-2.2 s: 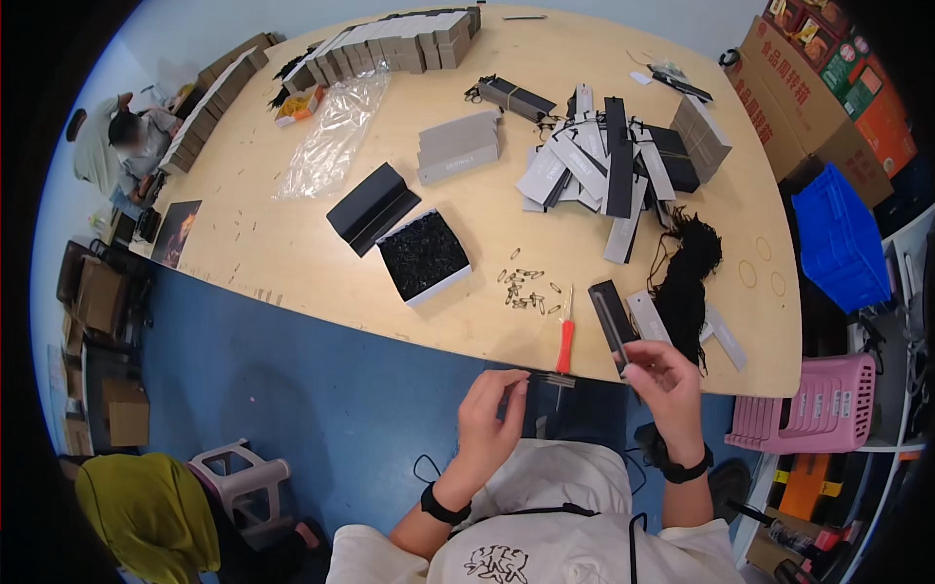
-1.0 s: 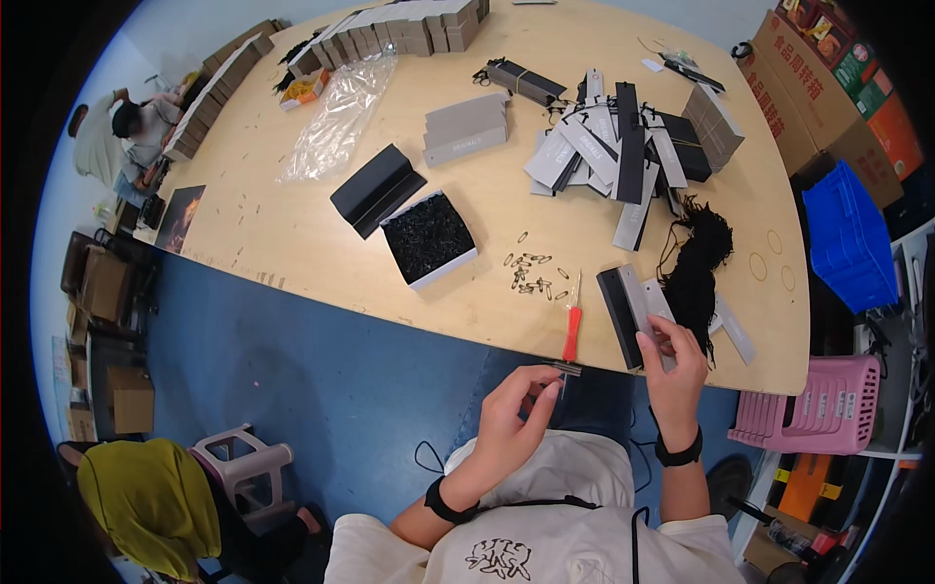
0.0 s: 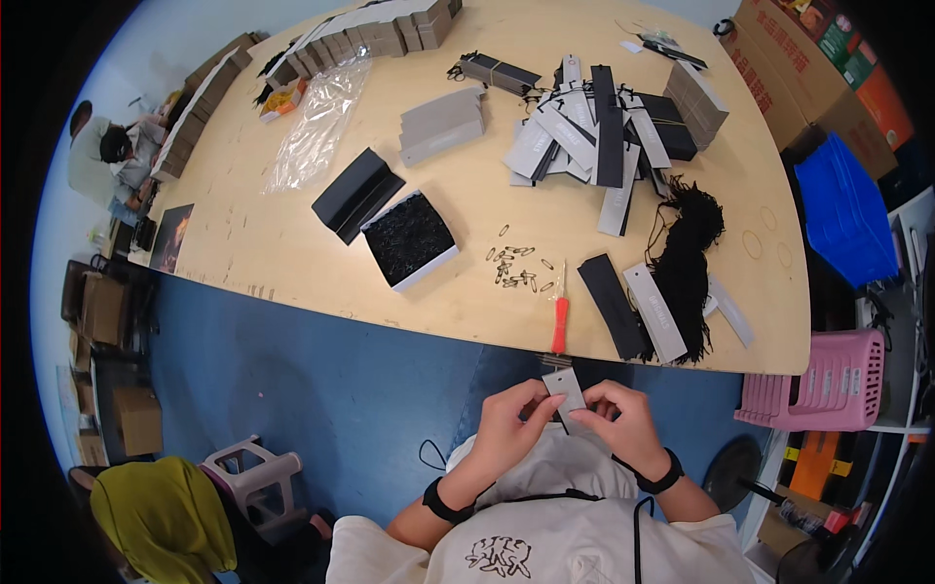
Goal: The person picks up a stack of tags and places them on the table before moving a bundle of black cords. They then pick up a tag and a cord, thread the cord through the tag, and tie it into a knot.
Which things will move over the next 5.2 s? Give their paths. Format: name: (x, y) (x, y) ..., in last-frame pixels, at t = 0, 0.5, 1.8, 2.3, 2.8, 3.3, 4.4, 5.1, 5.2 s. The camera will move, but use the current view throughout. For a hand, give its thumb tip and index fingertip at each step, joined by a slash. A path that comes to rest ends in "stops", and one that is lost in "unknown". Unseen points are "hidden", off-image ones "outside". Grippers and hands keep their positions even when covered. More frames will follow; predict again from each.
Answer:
gray paper tag: (565, 397) (551, 400) (551, 396) (554, 394) (552, 374) hidden hidden hidden hidden
gray paper tag: (654, 312) (654, 312) (654, 312) (654, 312) (656, 304) (656, 307) (623, 300) (564, 403) (562, 409)
left hand: (560, 398)/(556, 401) (544, 398)/(542, 392) (537, 396)/(536, 392) (537, 394)/(543, 384) (542, 377)/(536, 372) (536, 375)/(532, 370) (518, 376)/(520, 369) (551, 401)/(547, 357) (548, 405)/(544, 362)
right hand: (572, 418)/(584, 404) (556, 412)/(561, 405) (554, 409)/(560, 398) (557, 396)/(564, 390) (659, 327)/(676, 298) (661, 333)/(677, 307) (618, 327)/(637, 308) (569, 433)/(580, 402) (566, 438)/(576, 406)

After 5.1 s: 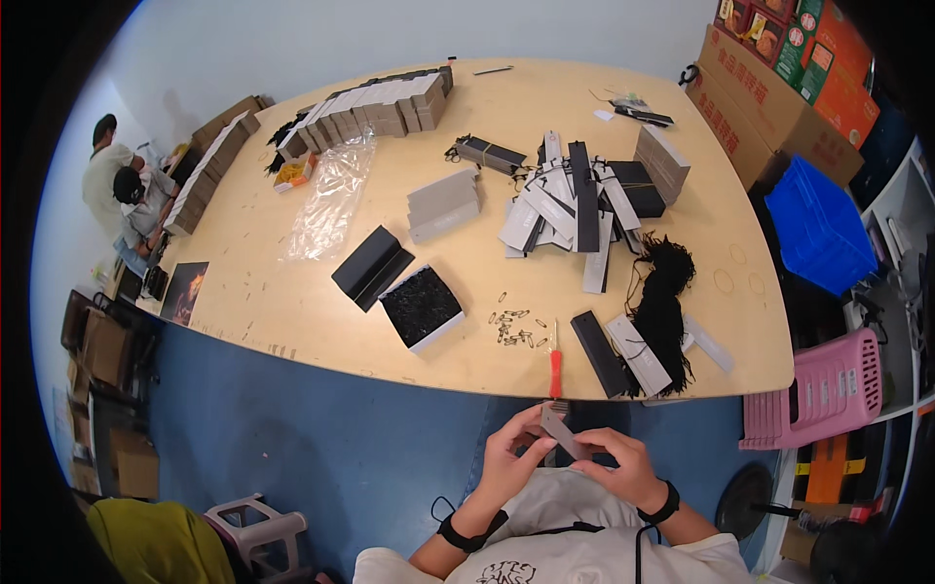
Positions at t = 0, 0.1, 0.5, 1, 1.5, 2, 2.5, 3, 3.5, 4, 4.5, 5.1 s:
gray paper tag: (562, 434) (560, 438) (560, 445) (554, 452) (555, 427) (555, 425) hidden hidden hidden hidden hidden hidden
gray paper tag: (638, 353) (638, 353) (638, 353) (638, 353) (638, 353) (636, 345) (591, 342) (590, 343) (556, 437) (557, 434) (555, 429) hidden
black paper tag: (600, 353) (600, 353) (600, 353) (600, 353) (600, 353) (600, 353) (600, 353) (596, 356) (555, 456) hidden hidden hidden
left hand: (552, 440)/(546, 403) (550, 443)/(544, 408) (549, 448)/(548, 414) (541, 445)/(540, 434) (541, 426)/(538, 419) (540, 423)/(537, 417) (534, 424)/(534, 419) (520, 423)/(522, 415) (557, 461)/(558, 445) (544, 443)/(544, 436) (544, 440)/(544, 432) (546, 424)/(534, 421)
right hand: (572, 467)/(579, 439) (569, 472)/(576, 443) (569, 475)/(575, 447) (565, 461)/(570, 456) (600, 417)/(607, 408) (645, 375)/(658, 351) (603, 371)/(620, 352) (615, 372)/(627, 352) (572, 471)/(577, 445) (557, 461)/(556, 451) (548, 454)/(551, 441) (647, 375)/(655, 353)

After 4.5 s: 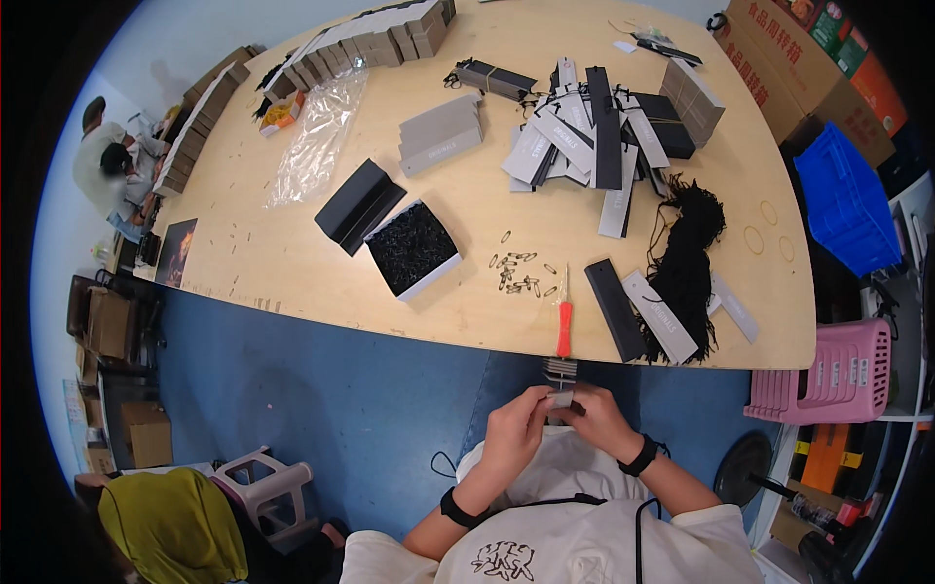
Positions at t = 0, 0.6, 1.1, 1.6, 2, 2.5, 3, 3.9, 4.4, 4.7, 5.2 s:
gray paper tag: (659, 317) (655, 307) (660, 315) (632, 324) (607, 303) (615, 301) (554, 361) (562, 414) (563, 391) hidden hidden
black paper tag: (615, 310) (615, 310) (615, 310) (615, 310) (615, 310) (610, 311) (548, 332) hidden hidden hidden hidden
gray paper tag: hidden hidden hidden (647, 305) (647, 305) (647, 305) (647, 305) (647, 305) (647, 305) (656, 312) (617, 309)
left hand: (548, 400)/(548, 391) (551, 383)/(538, 378) (552, 384)/(542, 379) (549, 384)/(542, 379) (538, 383)/(535, 378) (533, 384)/(531, 378) (542, 396)/(539, 365) (549, 411)/(547, 407) (547, 390)/(543, 385) (548, 388)/(544, 391) (538, 388)/(536, 390)
right hand: (552, 414)/(556, 399) (666, 336)/(678, 312) (669, 344)/(687, 320) (641, 357)/(661, 336) (618, 332)/(639, 313) (628, 330)/(644, 310) (601, 391)/(612, 353) (568, 429)/(577, 422) (627, 379)/(636, 380) (663, 346)/(680, 320) (627, 343)/(645, 318)

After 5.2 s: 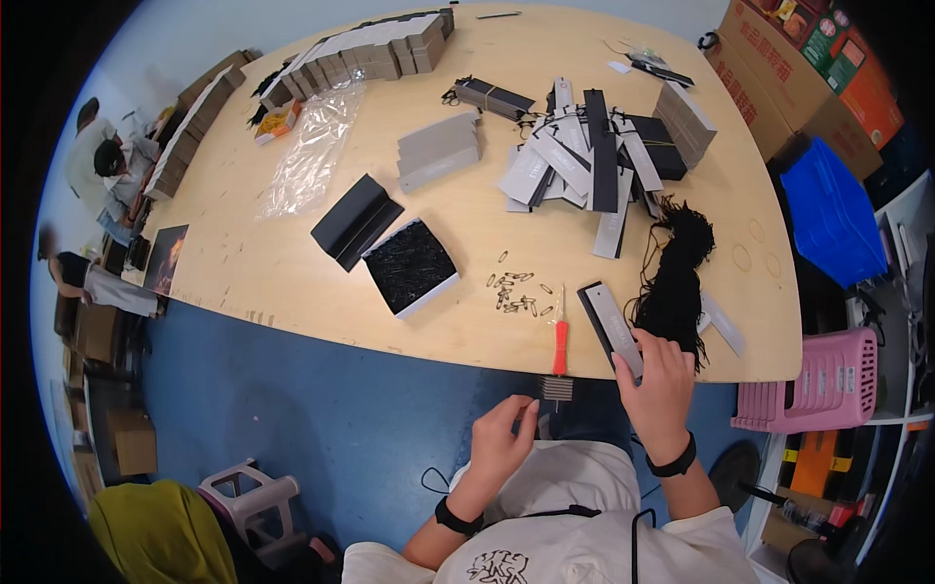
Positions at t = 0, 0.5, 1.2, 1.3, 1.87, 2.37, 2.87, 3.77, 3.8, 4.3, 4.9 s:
gray paper tag: (614, 328) (608, 326) (599, 328) (599, 327) (605, 345) (565, 444) (558, 424) (556, 419) (556, 419) (560, 404) hidden
black paper tag: (598, 327) (598, 327) (591, 327) (591, 326) (618, 347) (556, 444) (545, 437) hidden hidden hidden hidden
left hand: (532, 404)/(529, 406) (525, 406)/(524, 406) (525, 408)/(522, 407) (522, 408)/(521, 408) (515, 403)/(515, 397) (567, 461)/(570, 425) (545, 424)/(543, 417) (542, 419)/(538, 418) (542, 419)/(537, 418) (542, 409)/(539, 404) (542, 407)/(534, 405)
right hand: (619, 359)/(636, 335) (617, 357)/(632, 331) (611, 354)/(627, 330) (611, 353)/(626, 329) (631, 375)/(628, 352) (574, 471)/(576, 442) (558, 445)/(554, 434) (547, 436)/(550, 424) (547, 437)/(549, 425) (558, 423)/(563, 412) (718, 335)/(731, 317)

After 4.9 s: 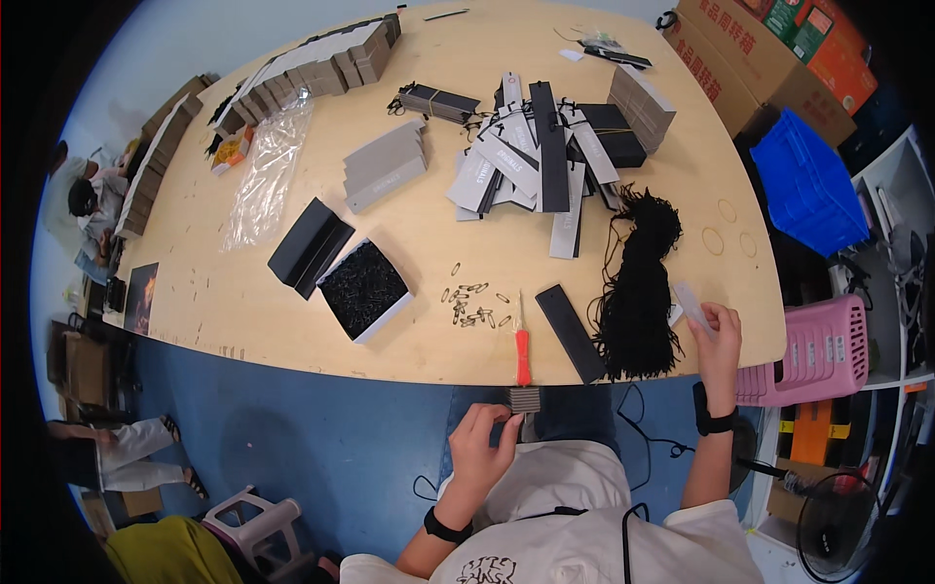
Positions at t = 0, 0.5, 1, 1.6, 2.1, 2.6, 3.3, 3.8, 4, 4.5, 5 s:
gray paper tag: (694, 310) (576, 331) (568, 327) (560, 352) (519, 431) (530, 437) (524, 428) (526, 425) (525, 427) (525, 412) hidden
black paper tag: (570, 333) (570, 333) (570, 333) (556, 339) (496, 420) hidden hidden hidden hidden hidden hidden
left hand: (514, 416)/(506, 415) (511, 417)/(504, 415) (492, 413)/(490, 413) (491, 416)/(491, 412) (524, 443)/(504, 398) (524, 444)/(518, 433) (510, 429)/(505, 420) (514, 431)/(510, 417) (513, 430)/(509, 419) (512, 418)/(506, 414) (358, 370)/(356, 368)
right hand: (694, 323)/(707, 304) (580, 350)/(596, 319) (572, 348)/(586, 319) (573, 376)/(581, 343) (529, 458)/(525, 415) (545, 451)/(551, 441) (535, 436)/(542, 427) (532, 433)/(541, 424) (530, 435)/(539, 425) (533, 420)/(539, 412) (532, 416)/(546, 410)

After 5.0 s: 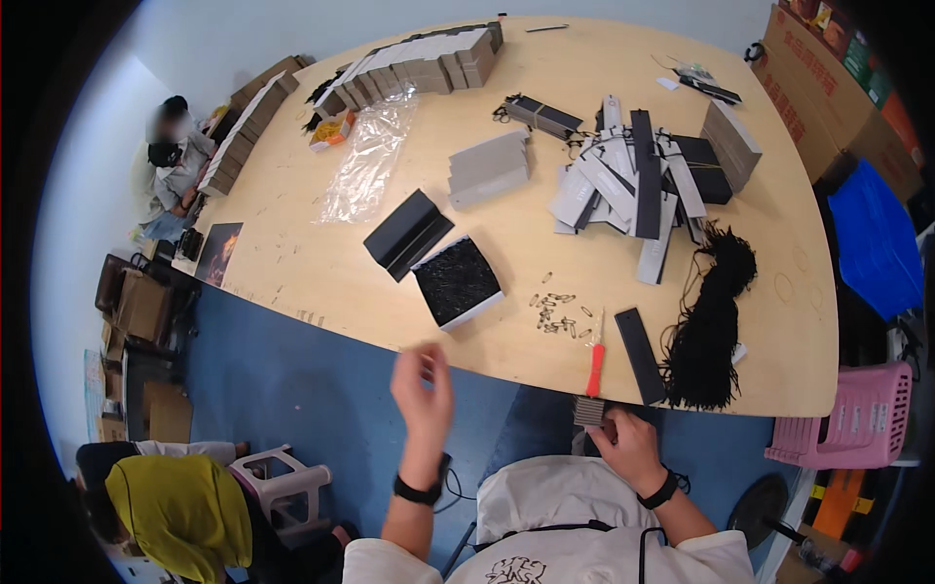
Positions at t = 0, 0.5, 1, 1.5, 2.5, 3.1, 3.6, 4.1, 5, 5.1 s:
gray paper tag: (489, 184) (489, 184) (489, 184) (489, 184) (489, 182) (499, 187) (605, 338) (618, 356) (590, 420) (591, 419)
black paper tag: (640, 355) (640, 355) (638, 353) (635, 352) (636, 354) (636, 348) (652, 348) (685, 347) (619, 413) (620, 412)
left hand: (437, 354)/(437, 351) (419, 277)/(421, 269) (399, 259)/(402, 247) (444, 204)/(442, 199) (444, 192)/(444, 189) (450, 209)/(450, 202) (562, 379)/(567, 370) (593, 408)/(598, 401) (562, 393)/(575, 385) (567, 396)/(579, 382)
right hand: (590, 429)/(604, 425) (606, 445)/(617, 450) (631, 387)/(656, 352) (627, 383)/(652, 352) (630, 383)/(652, 355) (632, 377)/(654, 353) (654, 371)/(672, 349) (680, 373)/(706, 343) (630, 434)/(647, 402) (627, 438)/(643, 406)

